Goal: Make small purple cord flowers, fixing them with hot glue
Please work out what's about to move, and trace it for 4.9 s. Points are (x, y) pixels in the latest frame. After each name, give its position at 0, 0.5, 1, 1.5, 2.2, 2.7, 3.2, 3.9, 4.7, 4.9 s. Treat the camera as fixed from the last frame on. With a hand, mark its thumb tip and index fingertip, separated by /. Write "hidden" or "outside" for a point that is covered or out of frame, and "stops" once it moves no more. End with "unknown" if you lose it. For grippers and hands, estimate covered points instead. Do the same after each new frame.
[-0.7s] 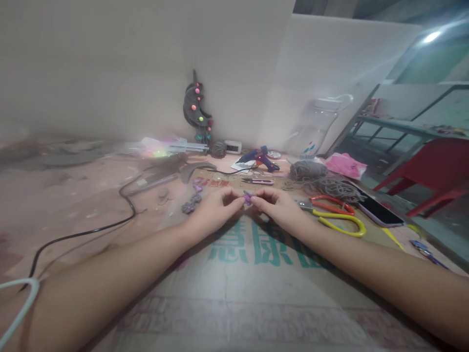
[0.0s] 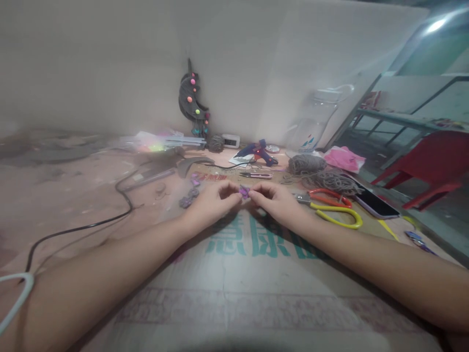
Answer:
left hand: (240, 196)/(242, 197) (239, 197)/(237, 201) (241, 196)/(239, 201) (243, 196)/(240, 201) (245, 195)/(242, 202) (235, 185)/(234, 195) (243, 196)/(240, 201) (241, 197)/(248, 187) (244, 197)/(251, 190) (239, 191)/(245, 196)

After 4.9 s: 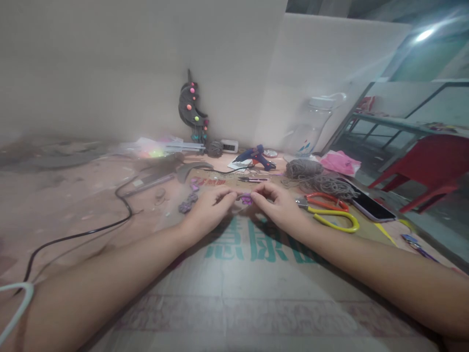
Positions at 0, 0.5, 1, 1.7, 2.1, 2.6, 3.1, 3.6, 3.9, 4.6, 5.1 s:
small purple flower with grey cord: (246, 198) (247, 198) (246, 201) (246, 203) (247, 207) (240, 193) (246, 204) (247, 196) (240, 190) stops
left hand: (237, 195)/(243, 200) (246, 202)/(244, 209) (243, 199)/(240, 207) (242, 201)/(239, 209) (243, 202)/(240, 210) (234, 192)/(234, 198) (241, 202)/(238, 209) (243, 200)/(241, 208) (237, 194)/(234, 203) stops
right hand: (251, 195)/(254, 201) (250, 192)/(254, 199) (256, 195)/(251, 181) (247, 211)/(239, 177) (249, 203)/(241, 187) (272, 201)/(263, 182) (251, 200)/(249, 204) (252, 194)/(253, 201) (250, 207)/(243, 186) (265, 169)/(266, 158) (255, 159)/(261, 161)

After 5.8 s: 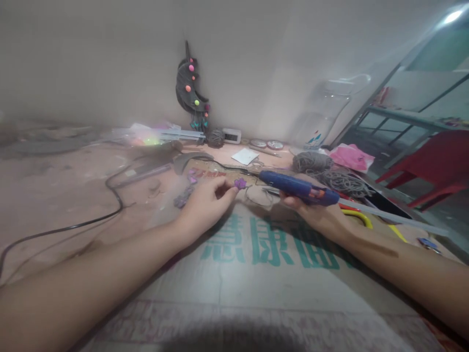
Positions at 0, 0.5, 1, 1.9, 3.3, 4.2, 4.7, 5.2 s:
blue hot glue gun: (297, 187) (290, 197) (288, 196) (287, 196) (289, 196) (306, 141) (260, 145) (261, 146)
right hand: (281, 197)/(284, 195) (275, 205)/(278, 201) (273, 206)/(277, 202) (273, 205)/(277, 202) (277, 203)/(281, 202) (293, 149)/(286, 163) (258, 152)/(263, 155) unknown

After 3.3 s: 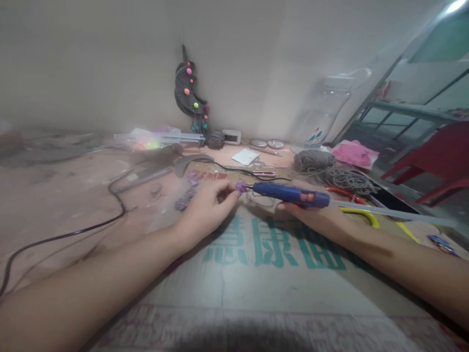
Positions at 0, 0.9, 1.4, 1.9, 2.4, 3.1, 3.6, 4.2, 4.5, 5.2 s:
small purple flower with grey cord: (241, 187) (242, 184) (242, 184) (239, 180) (245, 191) (250, 190) (242, 186) (250, 202) (251, 204) (247, 192)
blue hot glue gun: (290, 195) (305, 139) (260, 144) stops
left hand: (239, 192)/(235, 202) (239, 190)/(238, 198) (240, 190)/(237, 200) (237, 187)/(236, 196) (242, 195)/(237, 205) (246, 193)/(247, 200) (236, 188)/(236, 197) (244, 201)/(243, 210) (247, 203)/(245, 213) (242, 193)/(237, 204)
right hand: (279, 203)/(283, 202) (292, 147)/(287, 161) (258, 151)/(263, 154) unknown

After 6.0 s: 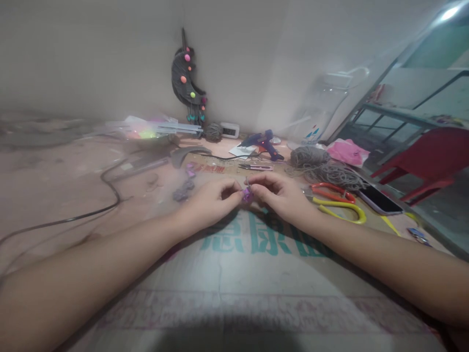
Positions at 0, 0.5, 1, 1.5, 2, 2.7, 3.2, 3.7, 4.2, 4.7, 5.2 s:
small purple flower with grey cord: (247, 195) (249, 199) (247, 191) (244, 187) (247, 186) (247, 190) (248, 189) (248, 186) stops
left hand: (243, 193)/(240, 203) (246, 196)/(242, 206) (249, 195)/(243, 203) (246, 191)/(238, 199) (247, 188)/(242, 197) (245, 190)/(240, 200) (246, 190)/(240, 200) (240, 185)/(238, 183) (238, 182)/(243, 175) (246, 190)/(244, 191) (246, 188)/(241, 192)
right hand: (251, 187)/(247, 185) (247, 188)/(249, 189) (257, 177)/(256, 179) (247, 190)/(248, 191) (248, 187)/(253, 192) (249, 186)/(252, 191) (250, 184)/(252, 191) (251, 181)/(255, 189) (251, 183)/(255, 191) (252, 183)/(253, 191) (263, 167)/(258, 158)

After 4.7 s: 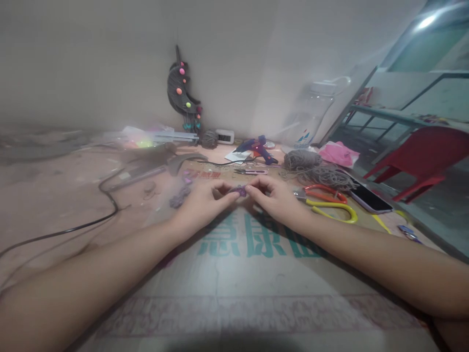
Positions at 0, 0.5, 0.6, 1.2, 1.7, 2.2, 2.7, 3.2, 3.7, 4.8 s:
pink thread snips: (251, 172) (251, 172) (249, 172) (265, 168) (249, 185) (247, 188) (249, 190) (249, 190) (250, 187) (246, 178)
left hand: (241, 195)/(240, 196) (241, 192)/(237, 197) (240, 193)/(237, 197) (236, 189)/(236, 192) (231, 189)/(232, 192) (235, 193)/(235, 198) (236, 195)/(233, 201) (235, 194)/(234, 199) (236, 195)/(234, 201) (217, 185)/(216, 162)
right hand: (246, 188)/(248, 195) (258, 172)/(253, 163) (255, 177)/(248, 168) (267, 166)/(261, 164) (254, 190)/(252, 178) (254, 195)/(251, 182) (254, 197)/(250, 185) (254, 196)/(250, 186) (255, 192)/(251, 182) (247, 188)/(252, 194)

